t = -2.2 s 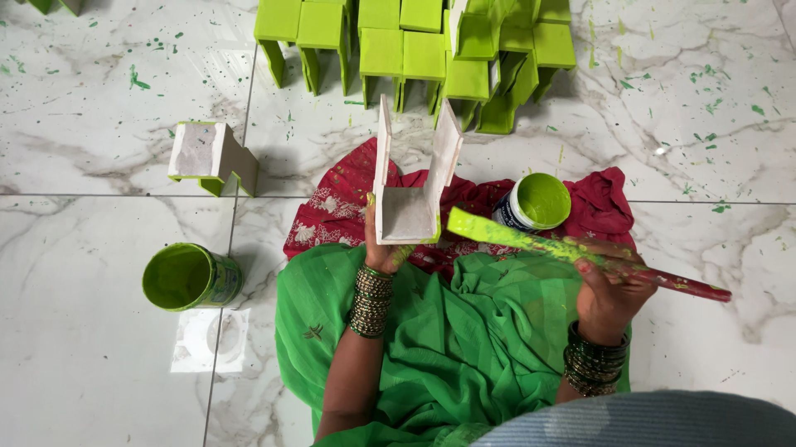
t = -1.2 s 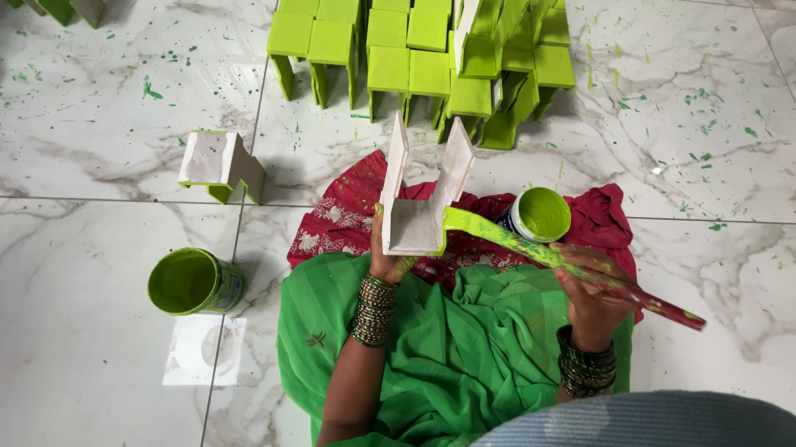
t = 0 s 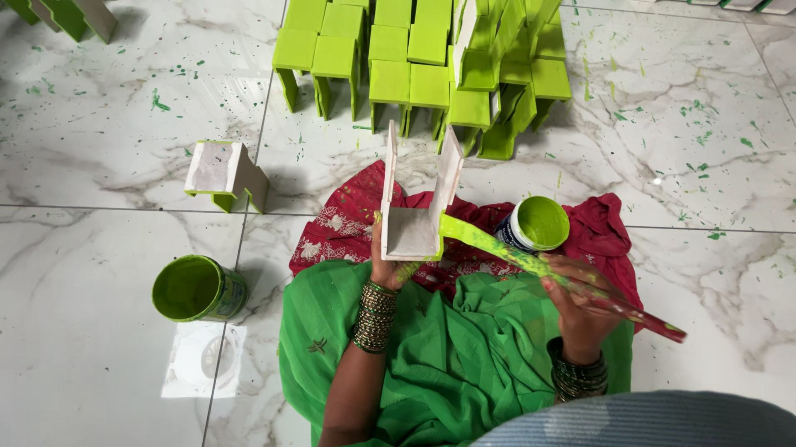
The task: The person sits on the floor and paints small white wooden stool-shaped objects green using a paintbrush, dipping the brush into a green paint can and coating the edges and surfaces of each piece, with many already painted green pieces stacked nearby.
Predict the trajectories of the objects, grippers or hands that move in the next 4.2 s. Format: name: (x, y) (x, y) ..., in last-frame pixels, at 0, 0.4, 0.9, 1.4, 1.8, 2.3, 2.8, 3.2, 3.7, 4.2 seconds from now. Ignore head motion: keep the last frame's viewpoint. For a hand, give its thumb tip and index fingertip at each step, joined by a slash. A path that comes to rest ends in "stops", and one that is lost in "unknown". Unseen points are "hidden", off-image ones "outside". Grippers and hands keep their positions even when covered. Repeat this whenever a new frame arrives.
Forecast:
long red-handled paintbrush: (560, 276) (561, 275) (570, 269) (582, 267) (577, 264) (556, 270) (568, 263) (589, 262) (581, 256) (589, 253)
right hand: (545, 278)/(557, 268) (547, 277)/(561, 268) (558, 271)/(577, 262) (577, 275)/(597, 264) (562, 269)/(582, 265) (540, 271)/(556, 267) (559, 274)/(581, 263) (583, 271)/(606, 263) (576, 266)/(601, 257) (581, 262)/(603, 253)

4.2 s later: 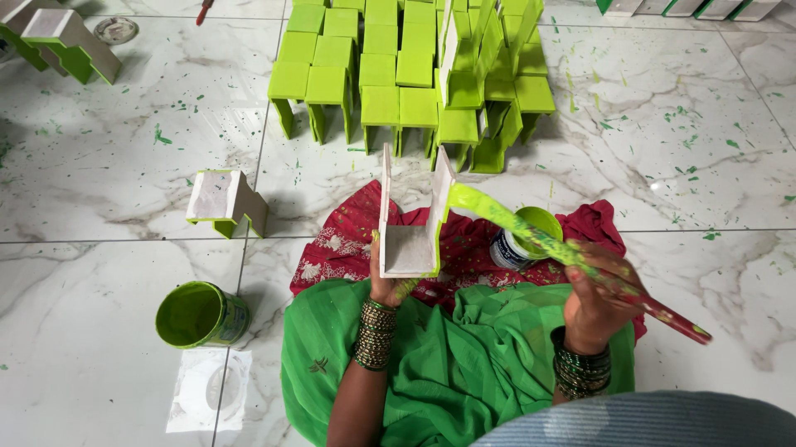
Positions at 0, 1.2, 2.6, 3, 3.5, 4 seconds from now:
long red-handled paintbrush: (578, 260) (601, 258) (515, 288) (513, 281) (515, 286) (515, 294)
right hand: (572, 269)/(592, 259) (596, 266)/(623, 257) (512, 303)/(525, 290) (516, 285)/(523, 271) (508, 292)/(520, 280) (507, 304)/(519, 291)

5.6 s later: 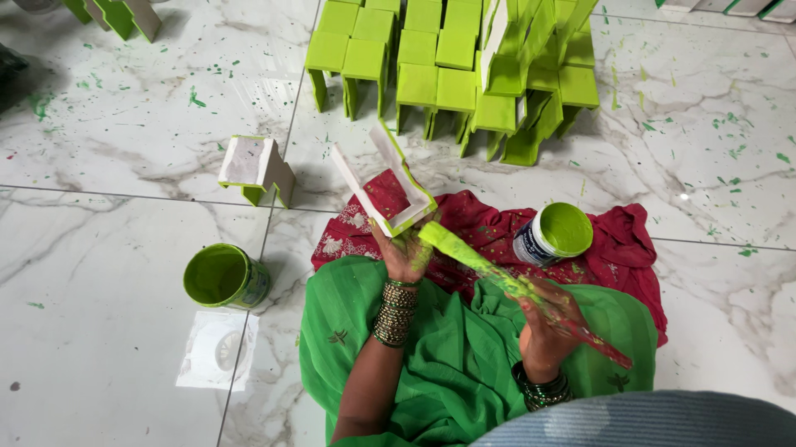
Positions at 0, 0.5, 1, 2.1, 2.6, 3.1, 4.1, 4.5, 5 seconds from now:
small white wooden stool: (392, 192) (385, 190) (383, 191) (384, 190) (387, 189) (428, 200) (460, 216) stops
long red-handled paintbrush: (522, 293) (491, 294) (495, 285) (510, 290) (510, 293) (549, 288) (548, 279) (547, 282) (537, 295)
left hand: (371, 224)/(408, 203) (367, 228)/(406, 199) (367, 229)/(401, 203) (365, 225)/(393, 205) (366, 227)/(403, 203) (392, 218)/(417, 208) (413, 219)/(435, 214) stops
right hand: (525, 300)/(538, 289) (494, 303)/(501, 288) (496, 296)/(503, 283) (507, 298)/(515, 287) (504, 302)/(513, 287) (556, 300)/(577, 282) (549, 286)/(562, 271) (541, 289)/(558, 274) (524, 301)/(538, 290)

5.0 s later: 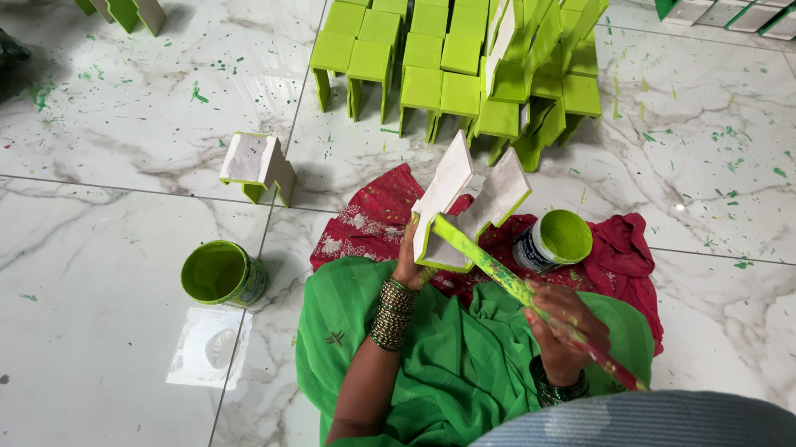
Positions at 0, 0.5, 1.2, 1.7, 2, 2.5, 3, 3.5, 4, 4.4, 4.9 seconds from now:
long red-handled paintbrush: (537, 302) (520, 304) (526, 292) (533, 291) (512, 282) (517, 278) (530, 284) (550, 281) (545, 281) (557, 282) (557, 277)
right hand: (525, 307)/(539, 296) (513, 315)/(529, 306) (512, 293)/(525, 286) (521, 293)/(536, 286) (502, 288)/(515, 281) (507, 281)/(518, 276) (518, 286)/(531, 280) (544, 286)/(563, 275) (533, 286)/(548, 276) (549, 290)/(569, 281) (545, 283)/(565, 273)

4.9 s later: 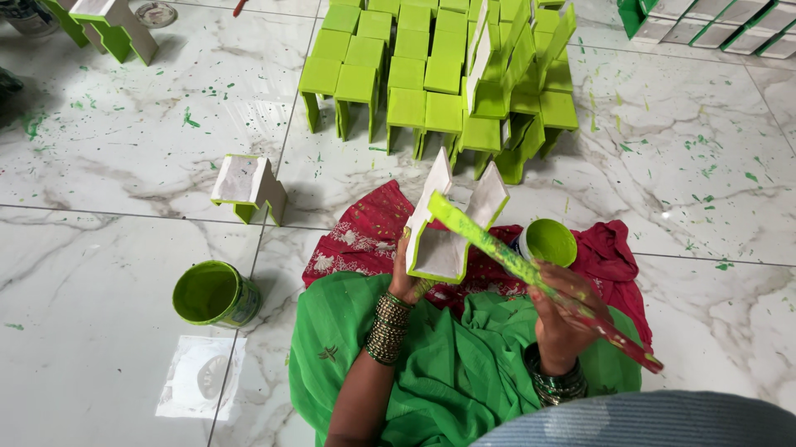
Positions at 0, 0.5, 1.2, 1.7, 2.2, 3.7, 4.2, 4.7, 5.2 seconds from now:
small white wooden stool: (448, 223) (450, 224) (453, 227) (463, 223) (437, 229) (430, 215) (425, 201) (418, 215) (407, 236)
long red-handled paintbrush: (542, 283) (551, 292) (597, 274) (700, 299) (623, 288) (633, 290) (623, 283) (617, 287) (618, 292)
left hand: (406, 234)/(434, 232) (409, 233)/(432, 230) (411, 234)/(434, 230) (443, 265)/(425, 231) (433, 271)/(397, 232) (422, 251)/(387, 228) (392, 235)/(405, 221) (383, 240)/(415, 222) (374, 244)/(402, 229)
right hand: (532, 289)/(549, 279) (537, 296)/(554, 286) (591, 278)/(612, 269) (703, 292)/(717, 286) (617, 277)/(629, 274) (642, 291)/(646, 289) (625, 280)/(631, 278) (620, 281)/(627, 279) (618, 291)/(623, 283)

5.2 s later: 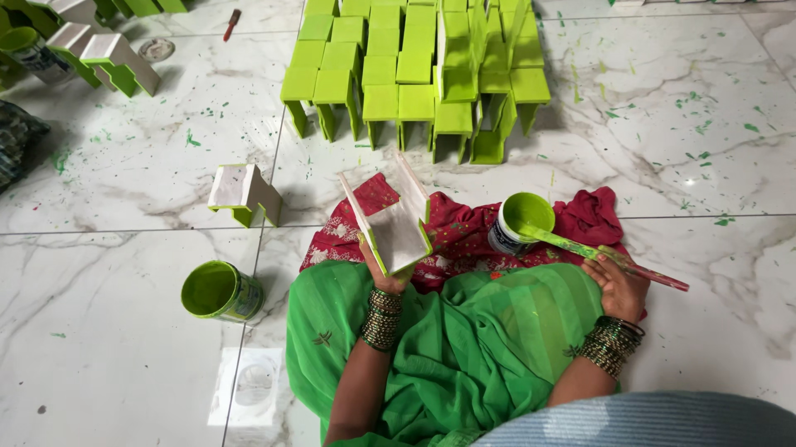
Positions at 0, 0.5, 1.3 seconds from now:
long red-handled paintbrush: (602, 257) (604, 261) (621, 252)
right hand: (602, 256)/(606, 248) (602, 256)/(605, 252) (630, 254)/(630, 251)

